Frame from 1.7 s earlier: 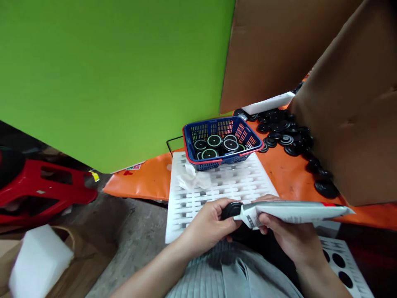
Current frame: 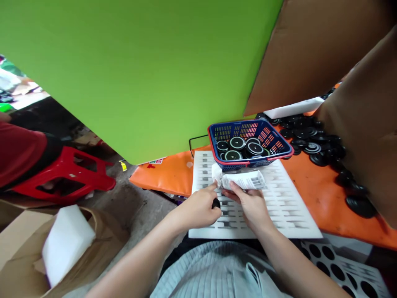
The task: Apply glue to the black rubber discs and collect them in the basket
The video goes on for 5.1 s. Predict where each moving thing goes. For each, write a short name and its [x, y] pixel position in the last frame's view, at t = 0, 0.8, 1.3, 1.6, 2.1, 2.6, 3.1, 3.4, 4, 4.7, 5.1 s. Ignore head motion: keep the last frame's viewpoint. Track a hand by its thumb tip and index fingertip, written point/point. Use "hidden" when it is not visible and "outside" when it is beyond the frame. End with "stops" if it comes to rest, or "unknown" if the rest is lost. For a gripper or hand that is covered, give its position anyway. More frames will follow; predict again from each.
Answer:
silver glue tube: [243, 180] [321, 242] [319, 246] [316, 254] [328, 253] [330, 255] [332, 256] [334, 258] [332, 257] stops
black rubber disc: [215, 205] [239, 218] [240, 220] [241, 224] [249, 229] [249, 228] [252, 226] stops
left hand: [216, 209]/[221, 211] [252, 222]/[257, 217] [255, 227]/[257, 225] [261, 233]/[260, 230] [262, 233]/[260, 227] [263, 229]/[256, 219] [262, 225]/[264, 216] [261, 229]/[256, 216] [262, 225]/[261, 216] [261, 226]/[265, 212] [260, 228]/[259, 210]
right hand: [231, 182]/[233, 175] [268, 227]/[264, 215] [265, 227]/[264, 224] [267, 235]/[265, 240] [274, 226]/[279, 241] [279, 228]/[278, 236] [284, 228]/[287, 239] [287, 232]/[294, 249] [290, 233]/[292, 243] [289, 234]/[294, 246] [290, 238]/[291, 243]

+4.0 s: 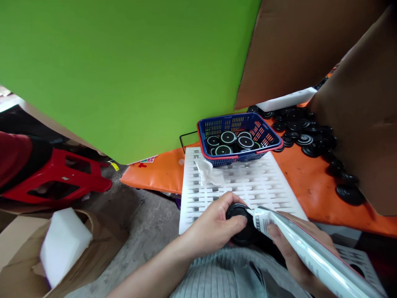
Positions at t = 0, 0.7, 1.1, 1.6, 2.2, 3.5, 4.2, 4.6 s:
silver glue tube: [310, 251] [310, 252] [308, 251] [307, 251] [303, 247] [317, 174] [304, 177] [297, 178]
black rubber disc: [240, 222] [241, 221] [240, 222] [240, 220] [241, 216] [232, 196] [223, 193] [232, 197]
left hand: [247, 221]/[248, 212] [247, 221]/[252, 207] [245, 224]/[246, 205] [243, 222]/[244, 206] [247, 214]/[248, 204] [228, 179]/[233, 181] [218, 179]/[226, 178] [223, 183]/[233, 183]
right hand: [273, 227]/[274, 237] [273, 228]/[277, 240] [274, 232]/[273, 237] [275, 231]/[279, 245] [276, 227]/[271, 231] [304, 171]/[305, 173] unknown

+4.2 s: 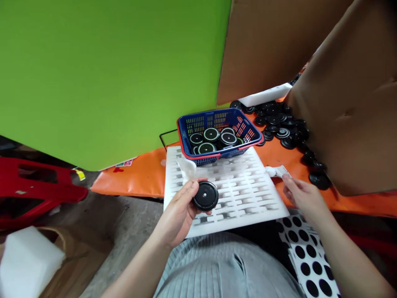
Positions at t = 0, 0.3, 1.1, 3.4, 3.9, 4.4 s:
silver glue tube: [282, 171] [276, 173] [276, 173] [280, 168] [296, 218] [291, 226]
black rubber disc: [205, 195] [215, 199] [222, 205] [206, 136] stops
left hand: [200, 182]/[209, 179] [205, 185]/[216, 183] [220, 203]/[226, 187] [234, 210]/[233, 196] [241, 216]/[243, 203] [239, 221]/[245, 211]

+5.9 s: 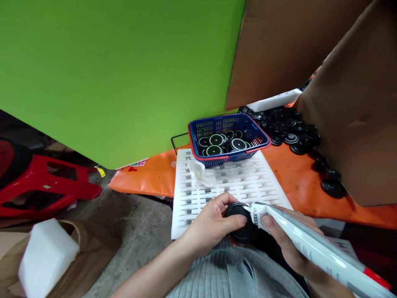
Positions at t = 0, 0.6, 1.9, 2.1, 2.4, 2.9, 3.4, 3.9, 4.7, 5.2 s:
silver glue tube: [310, 245] [305, 247] [306, 248] [306, 249] [302, 248] [300, 249] [298, 250] [291, 250] [287, 174] [283, 173]
black rubber disc: [239, 221] [239, 223] [238, 219] [238, 219] [238, 218] [237, 218] [237, 217] [236, 216] [233, 200] [238, 187]
left hand: [251, 220]/[241, 211] [246, 225]/[242, 211] [244, 219]/[245, 209] [244, 220]/[238, 209] [245, 217]/[246, 204] [242, 220]/[244, 208] [242, 217]/[244, 205] [240, 216]/[242, 202] [239, 198]/[238, 191] [237, 185]/[238, 178]
right hand: [265, 219]/[268, 233] [265, 223]/[267, 237] [268, 225]/[266, 231] [269, 225]/[264, 228] [271, 224]/[265, 228] [269, 226]/[267, 235] [268, 225]/[268, 238] [267, 226]/[265, 235] [281, 169]/[285, 182] [279, 154]/[286, 164]

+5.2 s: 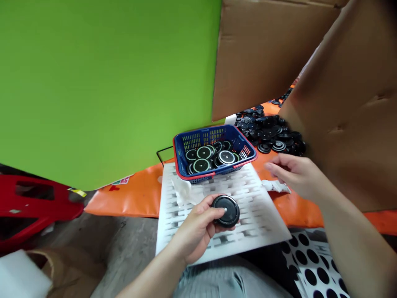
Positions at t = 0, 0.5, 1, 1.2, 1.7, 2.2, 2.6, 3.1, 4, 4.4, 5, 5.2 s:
silver glue tube: [276, 186] [276, 186] [276, 186] [276, 186] [276, 186] [276, 186] [276, 186] [276, 186] [276, 186] [277, 184] [293, 256] [292, 257]
black rubber disc: [225, 211] [199, 216] [194, 222] [210, 227] [219, 232] [207, 219] [213, 147] [218, 148] stops
black rubber disc: hidden hidden hidden hidden hidden hidden hidden [258, 143] [237, 227] [229, 230] [229, 239] [228, 240]
left hand: [225, 209]/[227, 199] [196, 212]/[201, 201] [186, 211]/[198, 209] [201, 218]/[211, 211] [216, 233]/[223, 213] [210, 228]/[208, 239] [188, 212]/[208, 213] [192, 214]/[203, 229] [243, 226]/[240, 213] [234, 237]/[232, 213] [237, 245]/[241, 222] [236, 248]/[240, 222]
right hand: [266, 170]/[274, 180] [233, 226]/[232, 230] [236, 228]/[227, 227] [238, 246]/[221, 239] [223, 224]/[221, 227] [207, 211]/[205, 213] [212, 148]/[215, 154] [255, 136]/[257, 134] [270, 203]/[265, 201] [280, 183]/[281, 195] [254, 242]/[250, 235] [253, 244]/[248, 237]

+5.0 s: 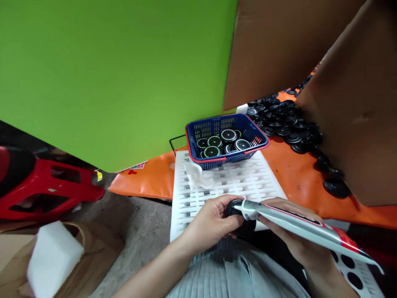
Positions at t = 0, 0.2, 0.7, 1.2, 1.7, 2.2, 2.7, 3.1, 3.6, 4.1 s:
silver glue tube: [301, 227] [299, 229] [305, 243] [311, 243] [317, 256] [312, 262] [309, 260] [307, 259] [303, 258] [298, 257]
black rubber disc: [238, 215] [237, 216] [235, 218] [241, 222] [241, 223] [239, 223] [239, 222] stops
left hand: [245, 220]/[250, 202] [245, 222]/[249, 202] [247, 226]/[255, 209] [250, 221]/[250, 208] [251, 221]/[241, 210] [249, 225]/[240, 210] [244, 221]/[243, 209] [248, 223]/[243, 210] [243, 221]/[241, 209] [242, 220]/[241, 208]
right hand: [263, 218]/[259, 211] [261, 220]/[257, 213] [257, 228]/[263, 235] [264, 222]/[267, 229] [268, 221]/[270, 230] [269, 224]/[271, 237] unknown

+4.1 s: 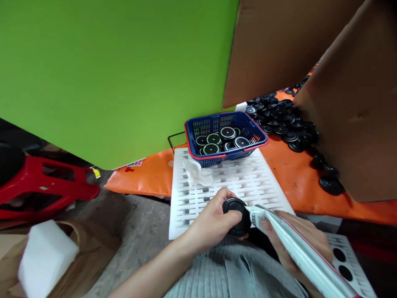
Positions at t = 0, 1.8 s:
silver glue tube: [300, 250] [284, 173]
black rubber disc: [236, 216] [221, 188]
left hand: [242, 216]/[241, 204] [220, 182]/[221, 176]
right hand: [268, 221]/[267, 229] [280, 169]/[283, 185]

